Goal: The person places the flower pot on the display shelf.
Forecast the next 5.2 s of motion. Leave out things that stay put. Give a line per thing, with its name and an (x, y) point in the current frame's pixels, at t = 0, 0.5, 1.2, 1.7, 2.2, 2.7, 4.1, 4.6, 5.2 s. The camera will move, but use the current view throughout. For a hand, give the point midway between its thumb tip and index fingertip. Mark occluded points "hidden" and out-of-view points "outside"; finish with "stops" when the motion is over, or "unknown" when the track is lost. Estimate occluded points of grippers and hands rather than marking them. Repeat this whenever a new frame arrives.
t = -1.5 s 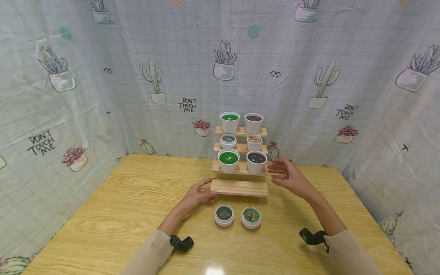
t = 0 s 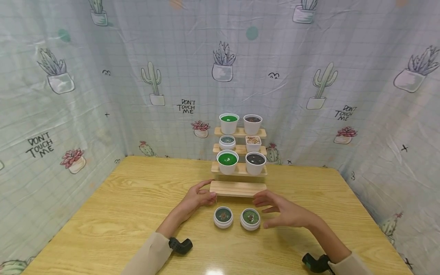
right hand: (257, 210) (253, 213) (250, 216) (249, 218) (248, 218) (247, 220) stops

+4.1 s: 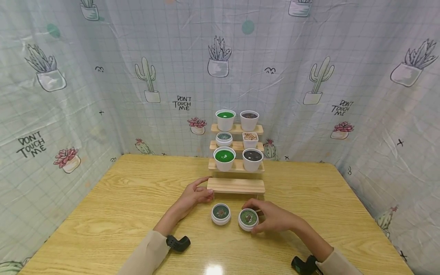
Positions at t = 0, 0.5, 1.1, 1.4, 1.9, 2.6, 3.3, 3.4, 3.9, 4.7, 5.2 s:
small round white pot with light green filling: (248, 219) (248, 218) (248, 217) (248, 217) (248, 215) (246, 208) (241, 198) (240, 197) (234, 192) (231, 188) (231, 188)
right hand: (245, 222) (245, 222) (244, 221) (244, 220) (244, 217) (243, 210) (237, 200) (236, 198) (231, 193) (227, 189) (227, 189)

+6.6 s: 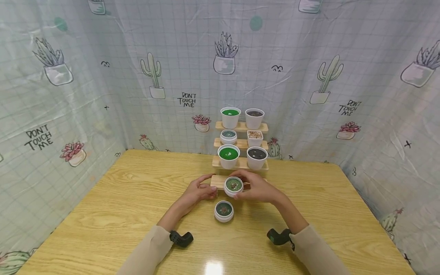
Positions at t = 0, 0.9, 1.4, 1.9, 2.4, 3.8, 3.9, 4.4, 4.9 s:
small round white pot with light green filling: (234, 187) (232, 182) (230, 181) (230, 180) stops
right hand: (230, 187) (231, 182) (229, 182) (229, 180) stops

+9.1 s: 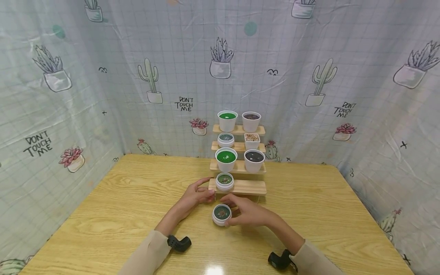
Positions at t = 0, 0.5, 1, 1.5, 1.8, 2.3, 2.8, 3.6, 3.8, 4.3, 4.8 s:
small round white pot with dark teal filling: (221, 215) (222, 214) (223, 217) (223, 218) (222, 217) (223, 218) (223, 218) (224, 217) (225, 216) (227, 212) (233, 205)
right hand: (220, 213) (220, 214) (220, 218) (219, 219) (219, 219) (220, 219) (220, 220) (221, 219) (221, 217) (223, 214) (229, 206)

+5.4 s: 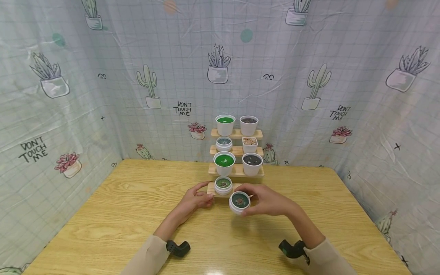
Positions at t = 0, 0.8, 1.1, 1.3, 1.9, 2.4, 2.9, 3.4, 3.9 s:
small round white pot with dark teal filling: (239, 202) (245, 200) (247, 198) (248, 198) (252, 195) (254, 192) (255, 188) stops
right hand: (235, 204) (241, 201) (243, 199) (245, 199) (248, 196) (251, 193) (252, 189) stops

